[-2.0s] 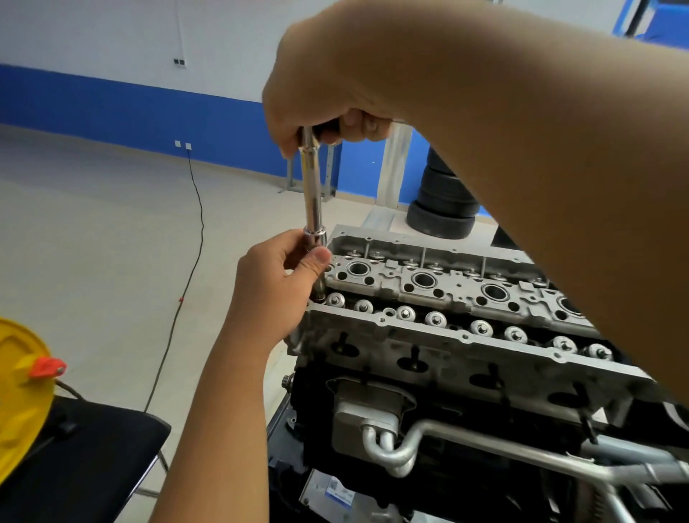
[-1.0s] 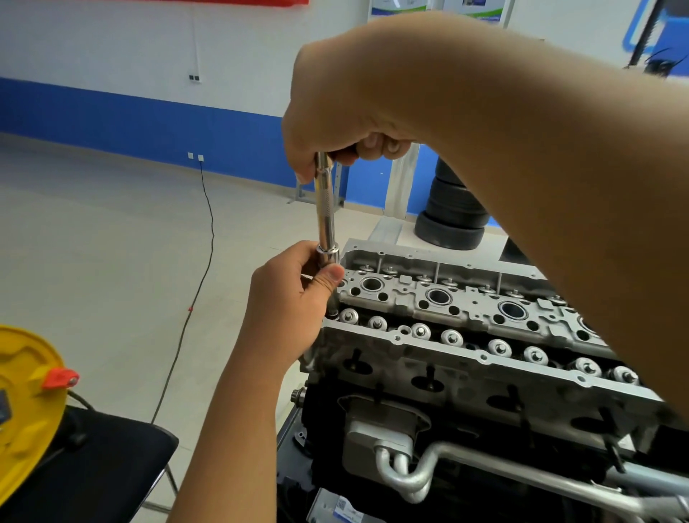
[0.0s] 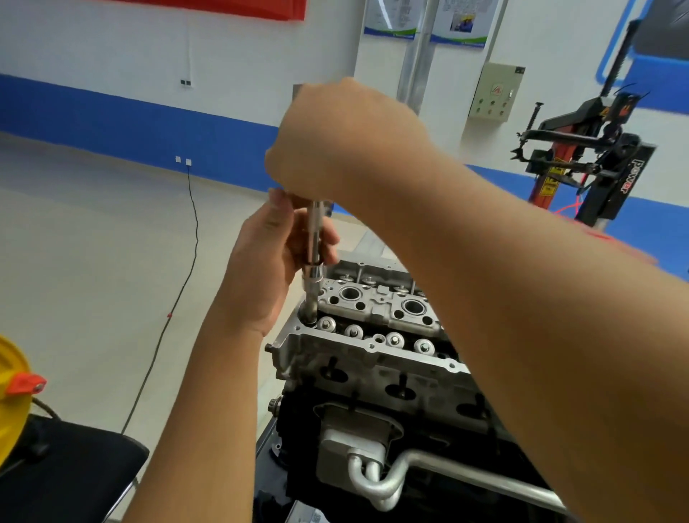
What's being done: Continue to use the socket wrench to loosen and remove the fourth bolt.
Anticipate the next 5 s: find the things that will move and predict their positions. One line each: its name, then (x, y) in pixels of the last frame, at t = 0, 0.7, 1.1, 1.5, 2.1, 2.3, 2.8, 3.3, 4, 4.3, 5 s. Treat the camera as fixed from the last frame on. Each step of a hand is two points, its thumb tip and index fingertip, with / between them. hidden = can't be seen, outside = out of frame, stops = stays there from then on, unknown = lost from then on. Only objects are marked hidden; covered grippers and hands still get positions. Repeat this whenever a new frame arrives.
ratchet wrench with red handle: hidden hidden hidden (409, 124) (442, 99) (480, 115) (430, 47) (395, 109) (351, 110) (505, 4) (467, 288)
chrome extension bar with socket: hidden hidden hidden (327, 220) (325, 210) (324, 207) (322, 198) (318, 222) (315, 206) (307, 229) (316, 230)

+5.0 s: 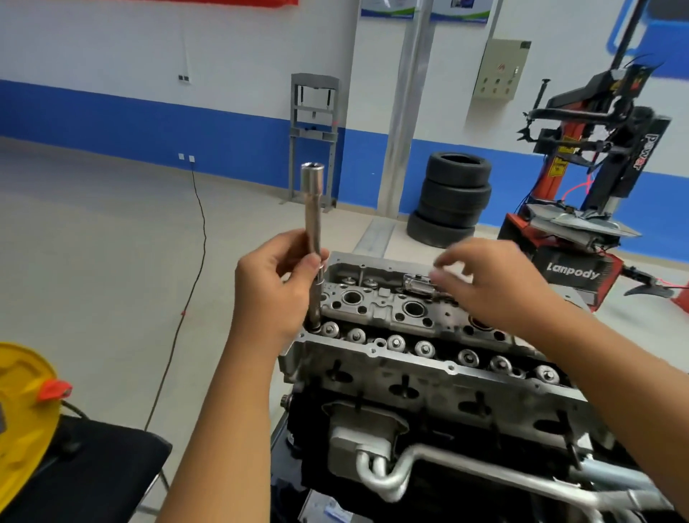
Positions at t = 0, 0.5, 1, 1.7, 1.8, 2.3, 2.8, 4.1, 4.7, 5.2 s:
ratchet wrench with red handle: (463, 293) (505, 309) stops
left hand: (314, 257)/(325, 237) (319, 256)/(316, 231) (327, 277)/(316, 254) (315, 275)/(317, 253) (308, 269)/(317, 251) (310, 276)/(313, 253) (317, 279)/(315, 260) (306, 271)/(318, 256) (313, 272)/(312, 244) (317, 276)/(314, 249)
right hand: (428, 269)/(430, 268) (306, 217)/(309, 225) (304, 204)/(285, 238) (299, 225)/(300, 239) (302, 221)/(293, 239) (299, 225)/(301, 241) (303, 226)/(300, 242) (304, 226)/(292, 237) (301, 231)/(293, 239) (300, 230)/(296, 240)

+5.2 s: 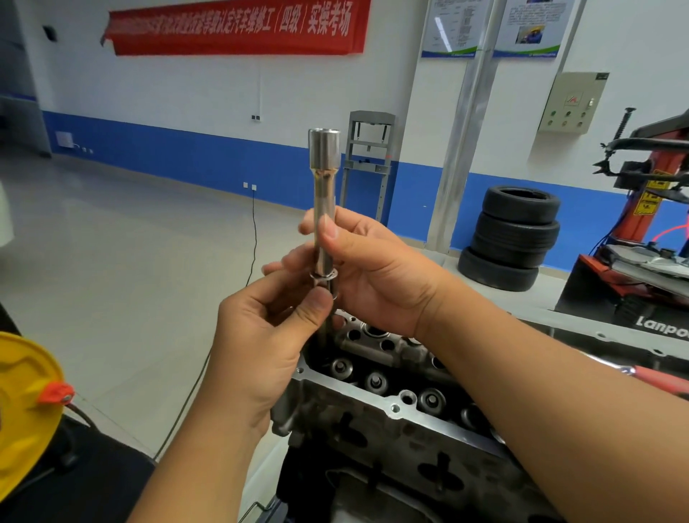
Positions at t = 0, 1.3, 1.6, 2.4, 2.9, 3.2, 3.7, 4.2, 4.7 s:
left hand: (325, 289)/(328, 255) (302, 274)/(334, 273) (326, 269)/(332, 267) (329, 287)/(325, 269) (332, 290)/(331, 269) (319, 285)/(337, 273) (323, 285)/(334, 271) (313, 279)/(340, 273) (311, 275)/(345, 274)
right hand: (307, 224)/(303, 238) (318, 203)/(290, 236) (312, 230)/(300, 242) (318, 217)/(314, 238) (321, 207)/(309, 227) (330, 200)/(300, 229) (331, 194)/(304, 227) (331, 191)/(309, 224) (325, 202)/(303, 224)

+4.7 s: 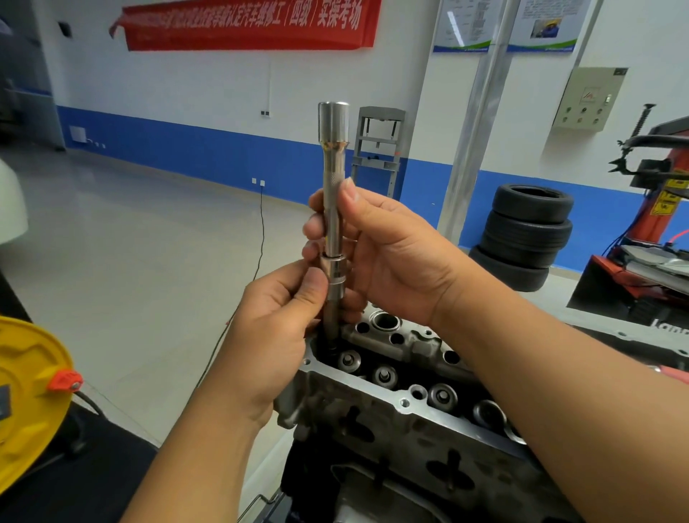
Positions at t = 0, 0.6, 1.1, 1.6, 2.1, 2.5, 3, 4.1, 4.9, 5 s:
chrome extension bar with socket: (333, 222) (332, 221) (334, 220) (331, 219) (329, 218) (323, 217) (328, 216) (324, 216) (318, 215) (318, 215)
left hand: (320, 264)/(355, 264) (330, 273)/(340, 263) (333, 278)/(340, 261) (331, 276)/(333, 260) (326, 274)/(330, 250) (327, 272)/(333, 254) (324, 272)/(332, 252) (331, 269)/(329, 262) (312, 250)/(347, 259) (310, 257)/(343, 265)
right hand: (336, 189)/(312, 211) (330, 190)/(310, 218) (323, 205)/(316, 222) (317, 212)/(311, 226) (314, 220)/(318, 231) (312, 220)/(304, 232) (313, 224)/(318, 237) (312, 222)/(313, 240) (318, 202)/(296, 234) (319, 198)/(292, 232)

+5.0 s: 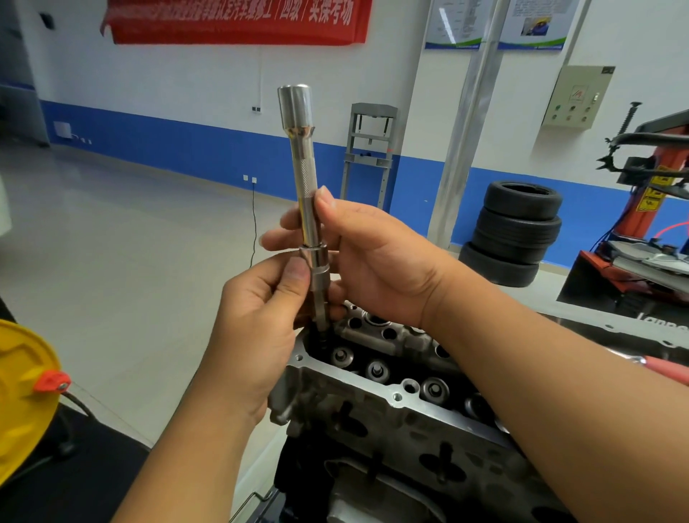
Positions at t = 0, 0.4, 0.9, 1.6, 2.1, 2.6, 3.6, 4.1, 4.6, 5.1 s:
left hand: (301, 252)/(335, 260) (300, 249)/(342, 254) (306, 250)/(338, 249) (334, 275)/(327, 249) (330, 271)/(337, 254) (326, 275)/(327, 251) (331, 266)/(326, 248) (326, 268)/(325, 250) (332, 271)/(317, 259) (322, 268)/(319, 258)
right hand: (310, 193)/(283, 227) (307, 207)/(292, 234) (309, 199)/(293, 227) (312, 194)/(295, 229) (312, 203)/(319, 229) (307, 206)/(300, 228) (313, 208)/(304, 228) (307, 210)/(303, 231) (307, 211)/(302, 231) (309, 201)/(298, 231)

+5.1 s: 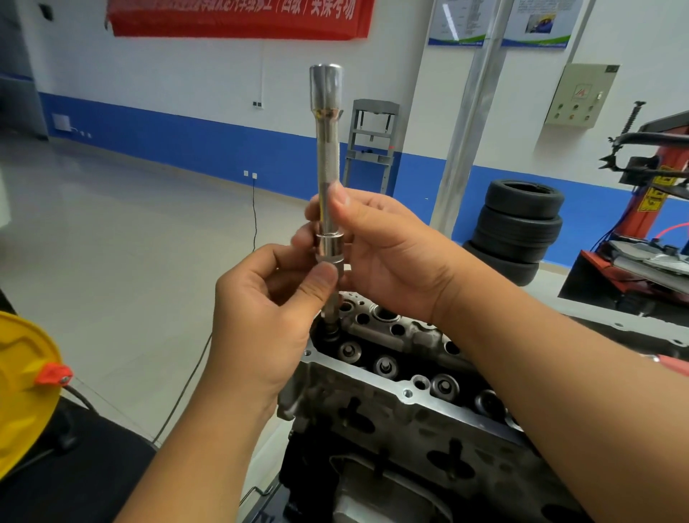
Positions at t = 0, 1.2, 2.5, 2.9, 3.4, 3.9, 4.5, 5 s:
chrome extension bar with socket: (329, 195) (326, 193) (322, 191) (330, 191) (320, 190) (350, 190) (319, 190) (344, 187)
left hand: (333, 262)/(329, 251) (345, 273)/(337, 244) (326, 250)/(341, 252) (314, 247)/(347, 254) (345, 268)/(355, 245) (355, 285)/(348, 269) (338, 290)/(356, 282) (332, 283)/(353, 273)
right hand: (320, 193)/(309, 224) (320, 196)/(321, 222) (321, 194)/(296, 217) (319, 201)/(298, 219) (312, 213)/(320, 228) (314, 217)/(326, 224) (305, 225)/(287, 243) (310, 214)/(295, 241)

